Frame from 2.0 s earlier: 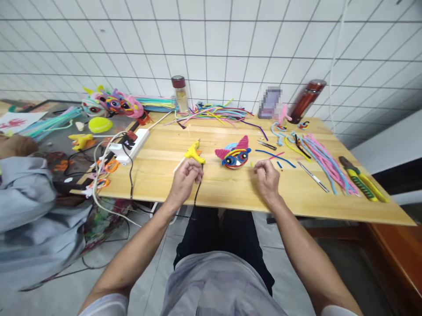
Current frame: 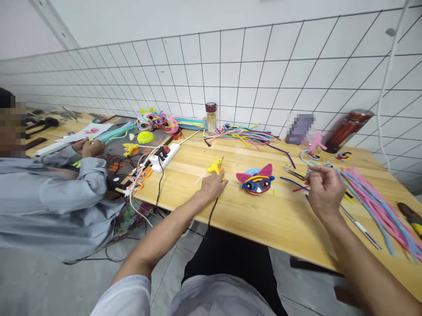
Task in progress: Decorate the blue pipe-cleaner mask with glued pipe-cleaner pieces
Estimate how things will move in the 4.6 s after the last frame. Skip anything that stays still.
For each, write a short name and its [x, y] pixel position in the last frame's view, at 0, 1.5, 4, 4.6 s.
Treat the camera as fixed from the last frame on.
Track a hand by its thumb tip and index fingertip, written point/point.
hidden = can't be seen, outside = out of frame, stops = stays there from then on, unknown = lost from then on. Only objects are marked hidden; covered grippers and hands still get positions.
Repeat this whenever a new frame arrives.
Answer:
yellow hot glue gun: [215, 167] [214, 147] hidden [209, 152]
left hand: [226, 180]/[223, 173] [216, 158]/[218, 155] unknown
right hand: [313, 174]/[311, 169] [305, 170]/[301, 167] [291, 172]/[286, 169] [290, 172]/[285, 170]

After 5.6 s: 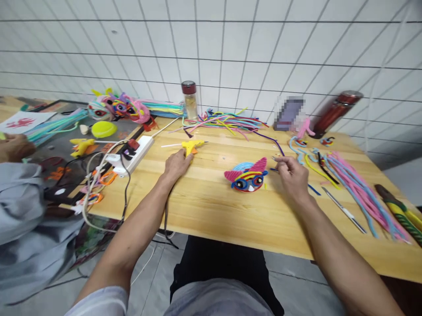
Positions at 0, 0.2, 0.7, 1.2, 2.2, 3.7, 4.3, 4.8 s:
yellow hot glue gun: [191, 146] [194, 147] [194, 147] [193, 143] [189, 131] [197, 133] stops
right hand: [282, 164]/[276, 161] [281, 164]/[274, 162] [277, 165]/[268, 163] [276, 165]/[268, 162] [303, 155]/[298, 152] [214, 127]/[217, 132] [212, 129]/[213, 131] [220, 127]/[222, 131]

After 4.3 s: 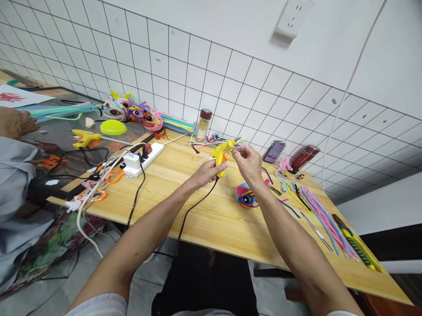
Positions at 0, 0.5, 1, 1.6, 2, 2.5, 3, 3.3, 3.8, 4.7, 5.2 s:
yellow hot glue gun: [221, 152] [221, 151] [206, 150] [202, 152] [201, 159] [199, 161] [202, 161] stops
left hand: [230, 164]/[219, 171] [230, 164]/[219, 170] [214, 158]/[206, 166] [206, 162]/[198, 169] [203, 166]/[194, 171] [202, 167]/[193, 169] [199, 163]/[191, 170] stops
right hand: [234, 150]/[233, 152] [241, 151]/[240, 154] [260, 163]/[259, 158] [280, 184]/[276, 183] [276, 186]/[273, 191] [273, 186]/[270, 185] [273, 188]/[271, 183] [273, 188]/[270, 185] [268, 195]/[267, 197] [263, 196]/[260, 197] [259, 199]/[257, 200]

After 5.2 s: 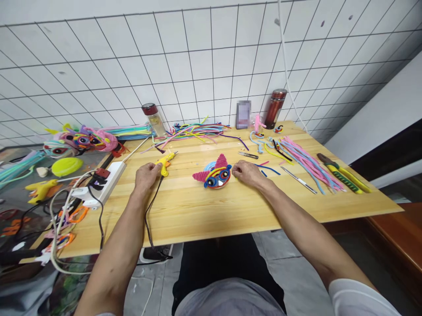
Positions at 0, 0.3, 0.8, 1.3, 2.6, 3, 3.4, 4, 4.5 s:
yellow hot glue gun: [165, 161] [165, 161] [164, 161] [152, 157] [155, 160] [158, 154] [159, 155] stops
left hand: [161, 164]/[158, 172] [160, 164]/[157, 173] [167, 167]/[162, 174] [152, 165]/[150, 170] [154, 167]/[150, 165] [161, 159]/[155, 161] [159, 162]/[152, 162] [180, 152]/[182, 156] [182, 158]/[187, 163]
right hand: [235, 172]/[234, 174] [238, 164]/[236, 165] [237, 164]/[236, 160] [236, 164]/[238, 160] [241, 154]/[242, 160] [239, 159]/[239, 161] [238, 157]/[239, 161] [239, 156]/[242, 156] [240, 156]/[240, 154]

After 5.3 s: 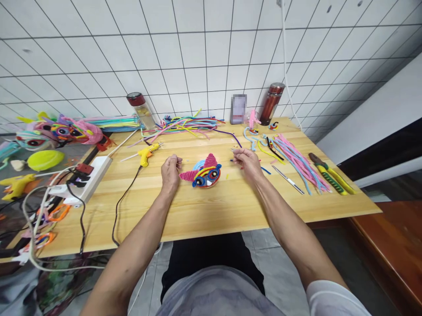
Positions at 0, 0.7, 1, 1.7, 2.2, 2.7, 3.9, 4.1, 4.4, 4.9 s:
blue pipe-cleaner mask with pink ears: [204, 175] [204, 175] [204, 175] [204, 175] [204, 175] [204, 175] [205, 174] [207, 173] [208, 163] [206, 160]
left hand: [174, 155]/[179, 160] [167, 155]/[174, 159] [166, 155]/[173, 160] [165, 154]/[172, 158] [166, 153]/[173, 158] [170, 153]/[177, 159] [209, 191]/[192, 167] [211, 186]/[202, 168] [211, 177]/[204, 159] [209, 172]/[201, 159]
right hand: [235, 155]/[235, 153] [238, 148]/[240, 155] [239, 149]/[241, 150] [241, 147]/[241, 147] [235, 152]/[235, 149] [233, 154]/[235, 147] [221, 181]/[215, 162] [219, 180]/[215, 163] [219, 173]/[216, 161] [217, 170]/[216, 157]

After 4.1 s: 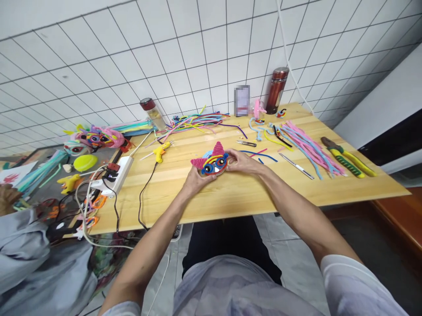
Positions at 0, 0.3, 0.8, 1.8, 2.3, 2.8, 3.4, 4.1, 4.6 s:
blue pipe-cleaner mask with pink ears: [213, 163] [213, 155] [212, 152] [209, 153] [211, 155] stops
left hand: [217, 175]/[209, 160] [217, 167]/[210, 152] [215, 163]/[208, 152] [215, 162]/[206, 151] [217, 165]/[207, 153] [217, 164]/[207, 155] [218, 167]/[209, 155] stops
right hand: [225, 170]/[220, 154] [224, 163]/[221, 152] [222, 161]/[221, 149] [226, 157]/[226, 143] [220, 164]/[221, 149] stops

